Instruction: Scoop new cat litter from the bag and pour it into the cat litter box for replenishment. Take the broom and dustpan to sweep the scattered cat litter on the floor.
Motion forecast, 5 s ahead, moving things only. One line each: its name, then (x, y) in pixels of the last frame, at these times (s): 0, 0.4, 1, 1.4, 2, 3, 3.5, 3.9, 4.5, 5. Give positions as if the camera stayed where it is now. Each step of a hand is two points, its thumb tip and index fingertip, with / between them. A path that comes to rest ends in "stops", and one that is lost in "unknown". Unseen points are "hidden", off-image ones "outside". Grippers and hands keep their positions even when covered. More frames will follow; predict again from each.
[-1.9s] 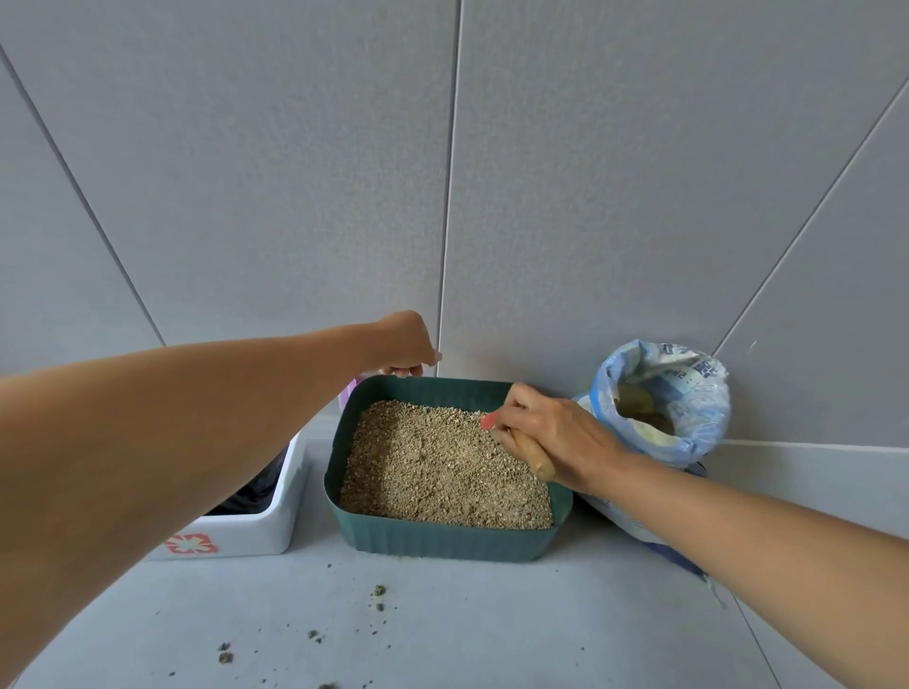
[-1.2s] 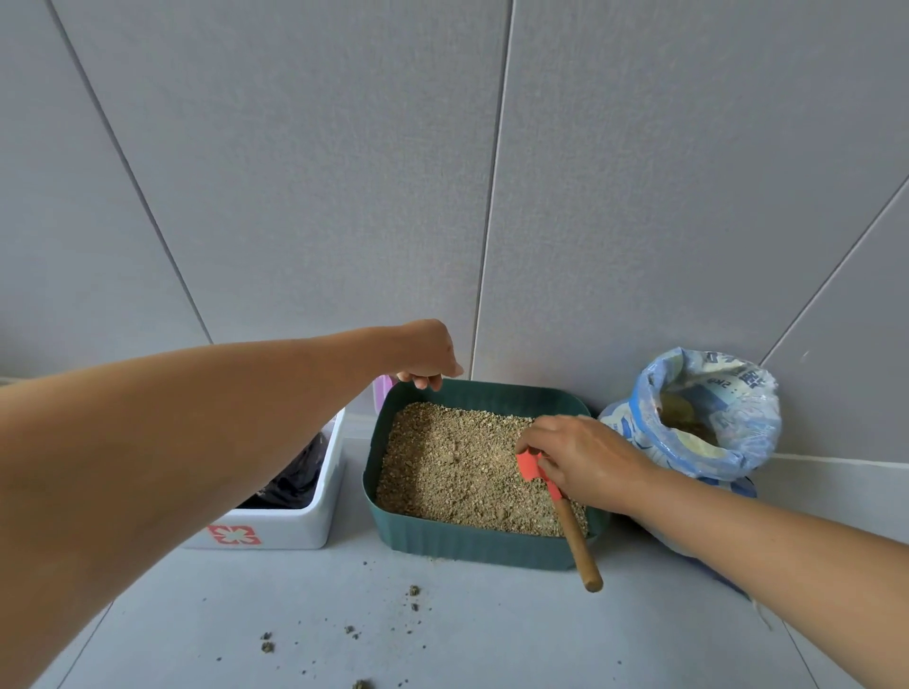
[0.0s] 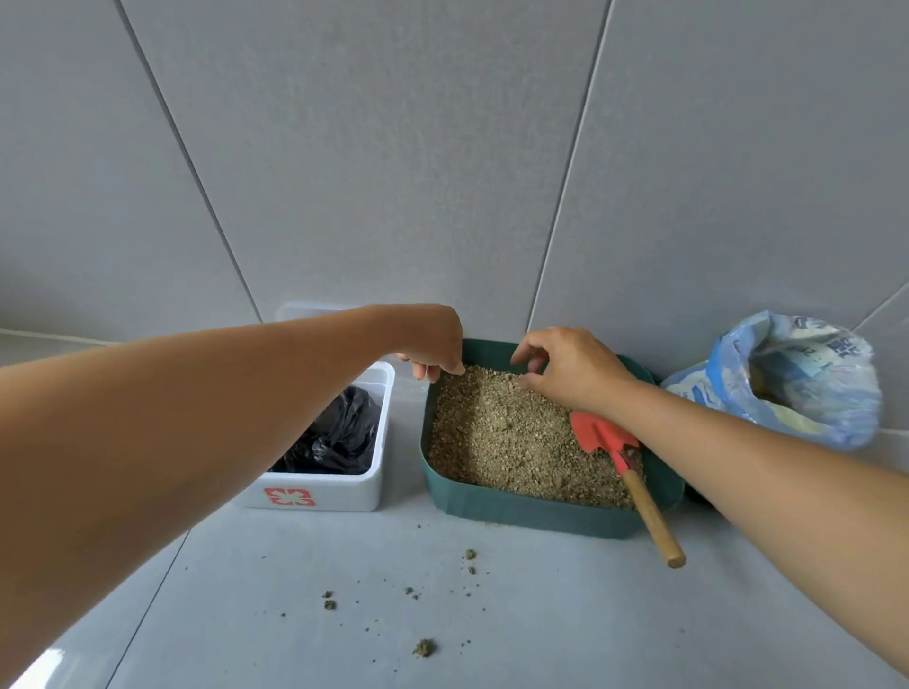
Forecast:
left hand: (462, 366)/(445, 371) (544, 388)/(528, 390) (570, 419)/(563, 425) (625, 379)/(609, 389) unknown
right hand: (518, 378)/(512, 362) (559, 387)/(555, 377) (589, 428)/(579, 414) (746, 399)/(718, 400) unknown

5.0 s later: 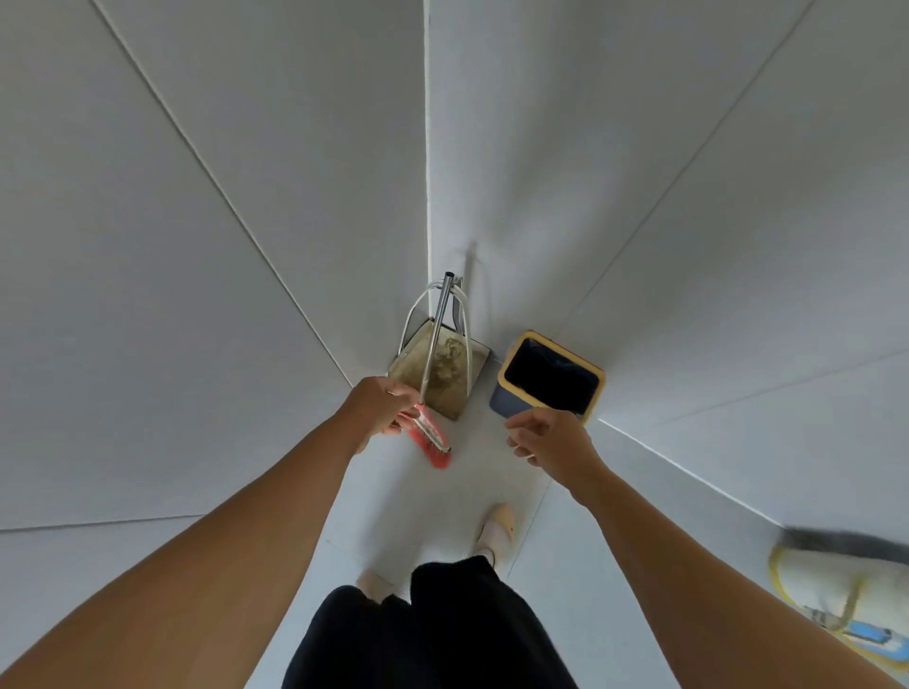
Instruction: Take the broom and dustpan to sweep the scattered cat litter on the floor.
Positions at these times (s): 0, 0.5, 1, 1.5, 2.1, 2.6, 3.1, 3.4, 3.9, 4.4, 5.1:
red broom with metal handle: (423, 412) (423, 412) (423, 412) (425, 412) (437, 425) (443, 437) (438, 427) (415, 456) (349, 578) outside outside
metal dustpan with long handle: (442, 365) (442, 365) (442, 365) (431, 380) (426, 404) (417, 434) (387, 476) (392, 533) outside outside outside
left hand: (413, 397)/(417, 399) (433, 314)/(433, 311) (427, 293)/(438, 265) (434, 310)/(461, 291) (425, 342)/(430, 329) (397, 386)/(378, 395) (380, 480)/(371, 502) (363, 588)/(365, 613) outside outside outside
right hand: (517, 433)/(507, 428) (492, 345)/(485, 344) (449, 329)/(453, 313) (435, 319)/(437, 330) (448, 347)/(448, 356) (461, 375)/(454, 386) (485, 415)/(466, 423) (475, 469)/(476, 468) outside outside outside

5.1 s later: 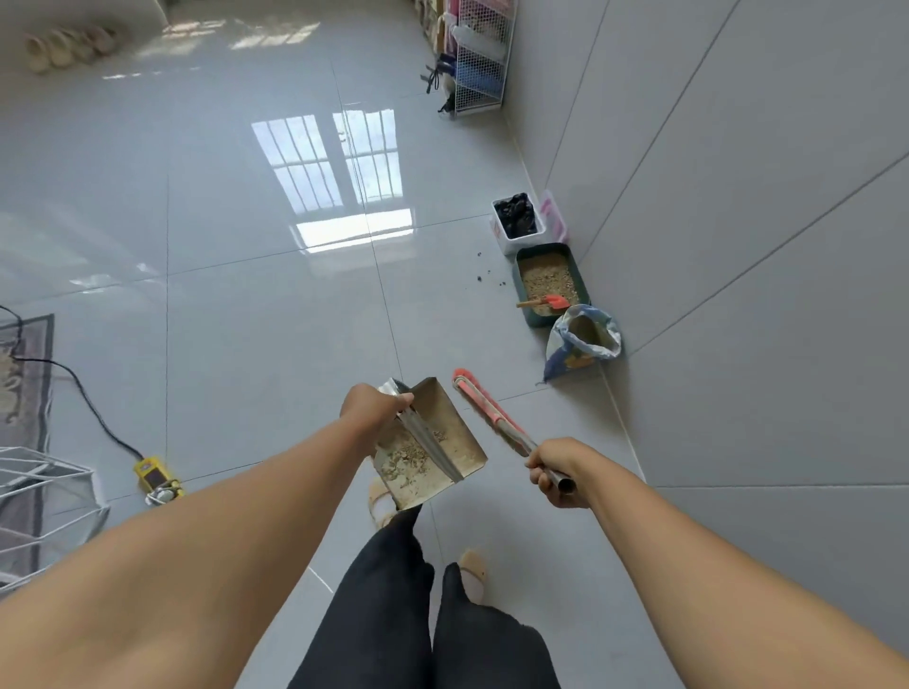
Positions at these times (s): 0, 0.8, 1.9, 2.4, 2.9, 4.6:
red broom with metal handle: (503, 422) (451, 228) (400, 121) (387, 135) (434, 131) hidden
metal dustpan with long handle: (426, 445) (378, 222) (359, 89) (362, 103) (391, 119) hidden
left hand: (414, 393)/(390, 407) (385, 195)/(367, 195) (349, 77)/(342, 79) (358, 94)/(350, 96) (380, 100)/(371, 105) unknown
right hand: (535, 468)/(530, 471) (465, 258)/(460, 258) (410, 138)/(404, 131) (402, 156)/(402, 150) (440, 151)/(438, 151) unknown

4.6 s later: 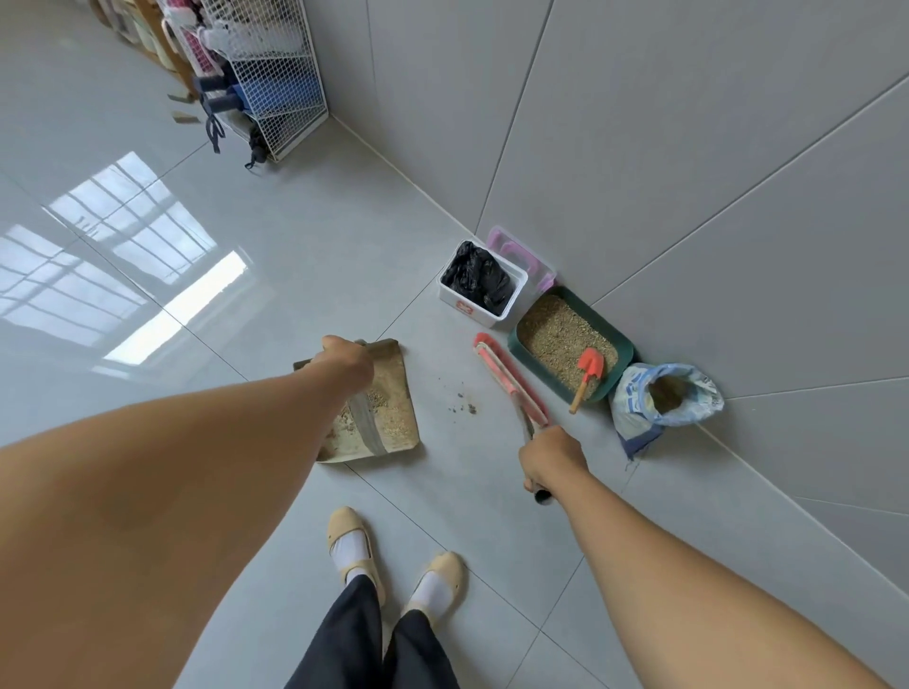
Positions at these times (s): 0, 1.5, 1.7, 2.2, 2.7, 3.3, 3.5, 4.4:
red broom with metal handle: hidden (413, 418) (418, 425) (559, 464) (434, 432) (447, 402) (440, 375) (408, 424)
metal dustpan with long handle: hidden (354, 419) (359, 420) (364, 420) (363, 419) (339, 414) (326, 432) (260, 511)

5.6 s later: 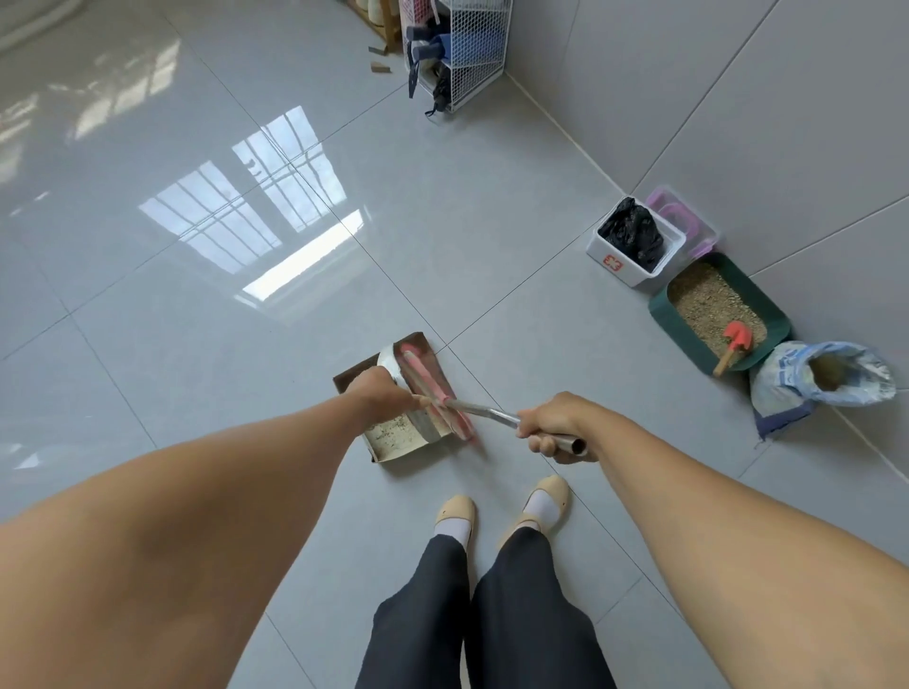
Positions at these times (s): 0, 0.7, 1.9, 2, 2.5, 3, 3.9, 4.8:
red broom with metal handle: (445, 401) (588, 465) outside outside outside outside outside outside
metal dustpan with long handle: (399, 406) (466, 482) outside outside outside outside outside outside
left hand: (433, 404)/(407, 398) (547, 495)/(507, 492) outside outside outside outside outside outside
right hand: (526, 436)/(516, 430) (757, 668)/(728, 630) outside outside unknown

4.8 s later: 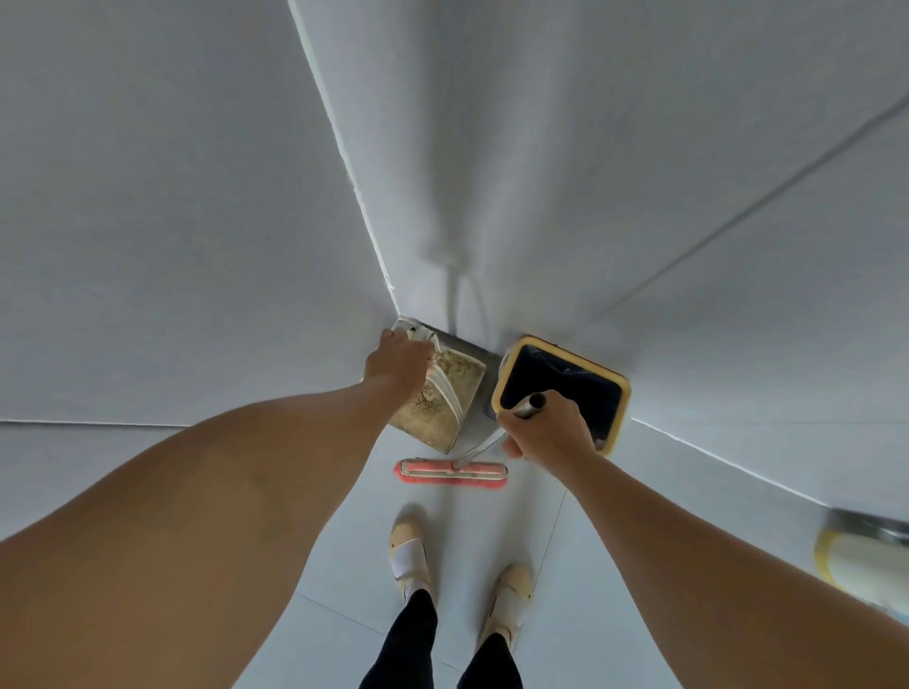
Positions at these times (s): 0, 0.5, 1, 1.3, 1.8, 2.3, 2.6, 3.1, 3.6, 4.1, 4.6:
red broom with metal handle: (456, 466) (439, 463) (409, 456) (383, 453) (390, 442) (389, 434) (389, 436) (385, 455) stops
metal dustpan with long handle: (439, 393) (437, 384) (421, 388) stops
left hand: (413, 357)/(426, 353) (422, 332)/(430, 320) (388, 353)/(384, 321) (377, 369)/(395, 362) (397, 369)/(407, 339) (389, 357)/(387, 319) (388, 359)/(386, 320) (346, 399)/(364, 379) (294, 569)/(313, 541) outside outside
right hand: (507, 411)/(514, 430) (490, 393)/(500, 408) (446, 376)/(458, 386) (392, 357)/(405, 369) (399, 349)/(407, 346) (410, 361)/(410, 346) (419, 370)/(434, 345) (399, 412)/(396, 415) (375, 574)/(382, 584) outside outside

